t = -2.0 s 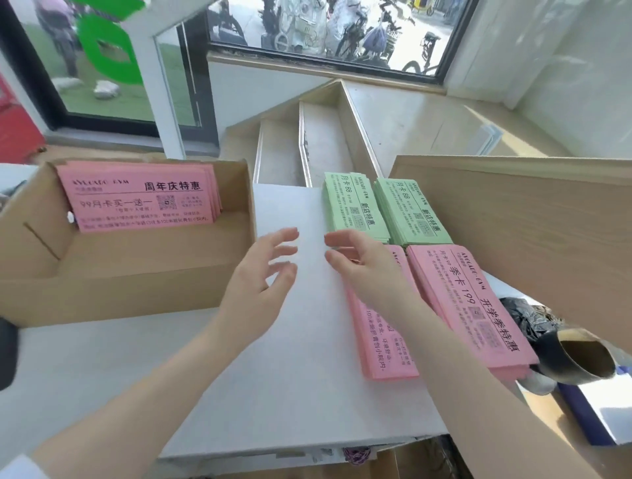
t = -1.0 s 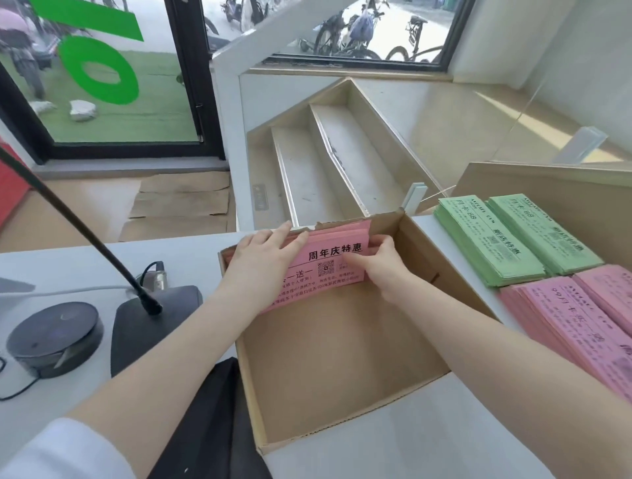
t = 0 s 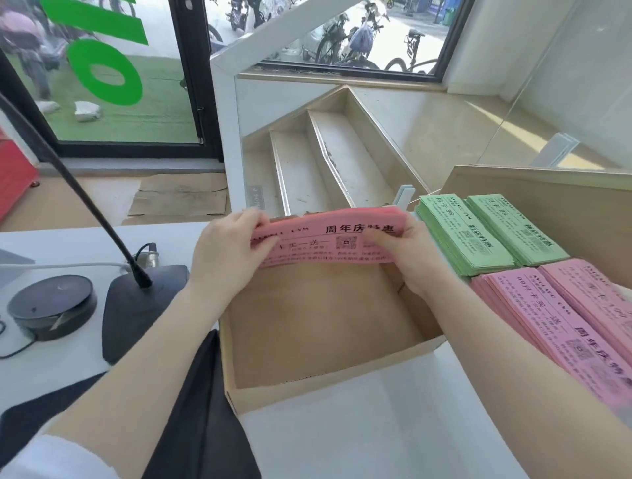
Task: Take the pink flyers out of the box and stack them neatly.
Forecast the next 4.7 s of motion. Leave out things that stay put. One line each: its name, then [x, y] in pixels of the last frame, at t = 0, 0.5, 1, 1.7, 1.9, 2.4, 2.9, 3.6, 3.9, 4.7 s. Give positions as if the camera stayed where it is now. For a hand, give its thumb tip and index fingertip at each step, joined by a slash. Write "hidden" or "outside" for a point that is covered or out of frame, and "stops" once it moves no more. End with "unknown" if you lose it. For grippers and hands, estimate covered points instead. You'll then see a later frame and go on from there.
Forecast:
bundle of pink anniversary flyers: [326, 239] [511, 427] outside [461, 472] [465, 449] [467, 437] [587, 402] outside [586, 338] [565, 336]
left hand: [273, 234]/[264, 225] [401, 399]/[406, 396] [390, 448]/[380, 425] [381, 473]/[382, 460] [371, 452]/[379, 439] [376, 439]/[381, 412] [494, 371]/[550, 376] [601, 345]/[600, 320] [550, 322]/[569, 307] [533, 315]/[498, 282]
right hand: [362, 235]/[362, 216] [518, 361]/[504, 326] [515, 427]/[527, 399] [488, 432]/[489, 422] [501, 413]/[503, 401] [505, 428]/[508, 412] [610, 395]/outside outside/[624, 340] [580, 315]/[572, 311] [581, 316]/[562, 296]

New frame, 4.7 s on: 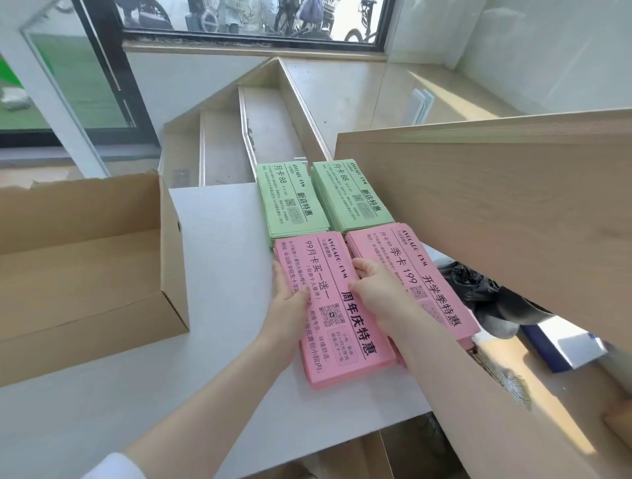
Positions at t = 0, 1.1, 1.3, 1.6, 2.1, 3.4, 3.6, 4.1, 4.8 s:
bundle of pink anniversary flyers: [331, 306] [323, 318] stops
stack of pink 199 season-pass flyers: [417, 279] [405, 283] [403, 285] [404, 283] [403, 287] [450, 348] [453, 344] [436, 326] [435, 325]
left hand: [306, 285]/[281, 251] [430, 361]/[410, 281] [411, 377]/[416, 291] [423, 367]/[415, 294] [389, 266]/[385, 244] [423, 300]/[403, 282] [409, 299]/[409, 280] [414, 225]/[421, 239] [393, 280]/[410, 252]
right hand: [352, 284]/[338, 263] [424, 354]/[454, 297] [429, 359]/[454, 298] [433, 355]/[451, 300] [469, 349]/[475, 333] [483, 394]/[492, 388] [470, 391]/[496, 376] [451, 380]/[523, 353] [468, 357]/[507, 346]

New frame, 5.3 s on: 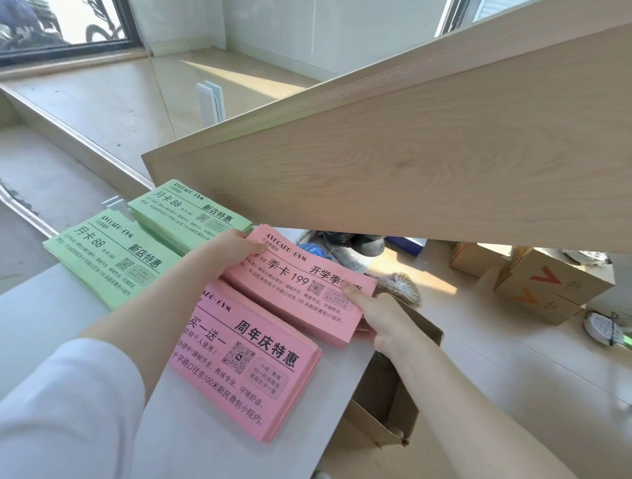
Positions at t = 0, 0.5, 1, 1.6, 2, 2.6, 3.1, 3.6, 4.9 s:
bundle of pink anniversary flyers: [235, 356] [235, 356] [235, 356] [235, 329] [253, 328] [252, 327] [238, 320] [240, 328] [230, 333]
stack of pink 199 season-pass flyers: [301, 281] [293, 280] [290, 283] stops
left hand: [266, 246]/[259, 250] [341, 332]/[317, 265] [344, 345]/[314, 270] [125, 313]/[103, 297] [168, 289]/[171, 305] [165, 284]/[165, 285] [200, 343]/[147, 329] [192, 334]/[133, 329] [245, 368]/[171, 372]
right hand: [339, 282]/[341, 297] [355, 323]/[356, 267] [333, 329]/[344, 271] [299, 379]/[291, 351] [281, 399]/[276, 366] [281, 389]/[279, 356] [265, 336]/[268, 303] [249, 306]/[248, 284] [275, 340]/[264, 308]

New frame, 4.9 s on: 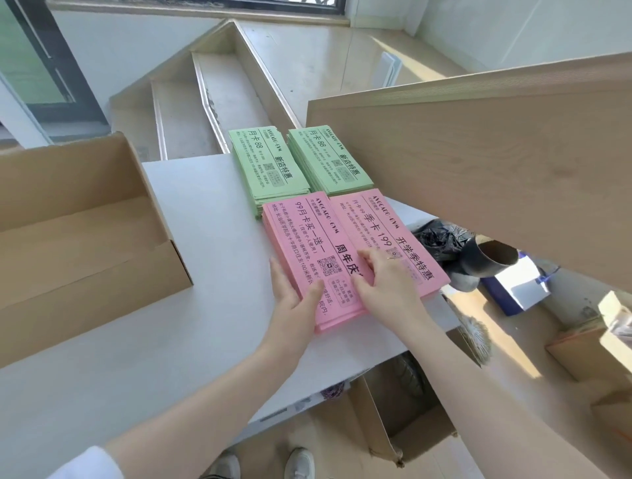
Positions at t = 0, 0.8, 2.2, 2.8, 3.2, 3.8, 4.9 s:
bundle of pink anniversary flyers: [318, 255] [324, 260] [320, 242] stops
stack of green flyers: [268, 164] [268, 164] [272, 176] [271, 182] [277, 180] [275, 183] [274, 190]
left hand: [324, 276]/[272, 252] [352, 321]/[289, 257] [255, 127]/[250, 127] [264, 137]/[265, 132] [243, 159]/[242, 160] [246, 148]/[232, 143] [293, 145]/[296, 139]
right hand: [353, 274]/[355, 248] [289, 216]/[284, 190] [290, 199]/[274, 173] [289, 199]/[270, 163] [283, 146]/[287, 145] [283, 151]/[281, 153] [334, 140]/[328, 141]

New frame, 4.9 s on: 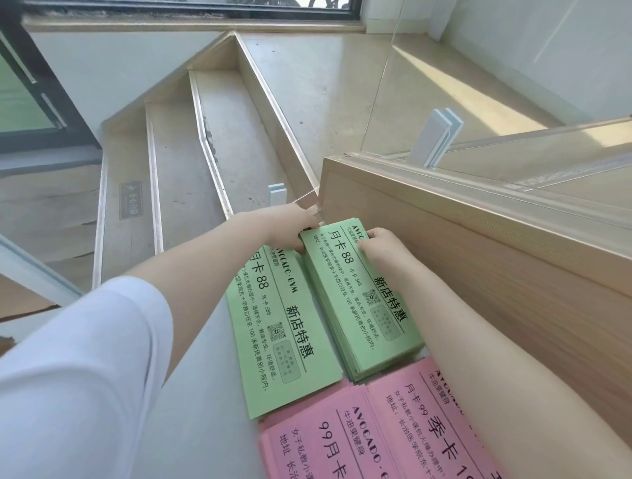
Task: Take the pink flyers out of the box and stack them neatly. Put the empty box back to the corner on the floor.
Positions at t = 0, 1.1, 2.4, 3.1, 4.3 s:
stack of green flyers: [279, 321] [282, 317] [251, 366] [251, 366] hidden
left hand: [306, 251]/[309, 238] [235, 264]/[236, 263] outside unknown
right hand: [364, 245]/[354, 243] [283, 276]/[277, 271] outside outside unknown

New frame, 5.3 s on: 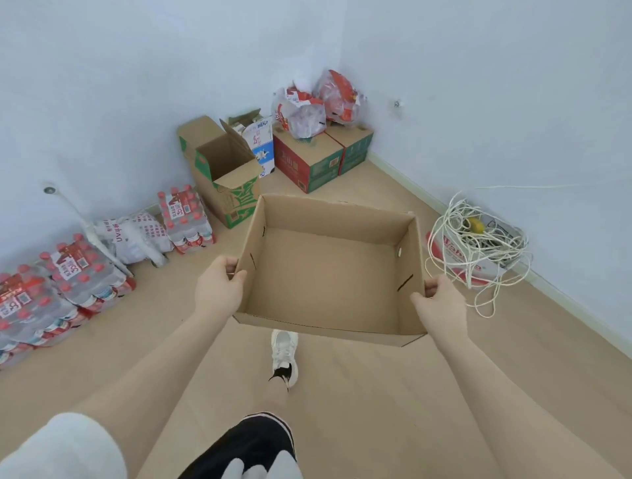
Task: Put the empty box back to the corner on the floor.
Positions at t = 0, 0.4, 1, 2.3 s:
shallow brown cardboard box: [331, 272] [329, 165] [325, 117] [282, 187]
left hand: [241, 271]/[244, 264] [265, 136]/[266, 136] [282, 98]/[262, 97] [276, 203]/[270, 202]
right hand: [417, 295]/[420, 288] [396, 171]/[404, 164] [357, 109]/[357, 112] [306, 185]/[307, 186]

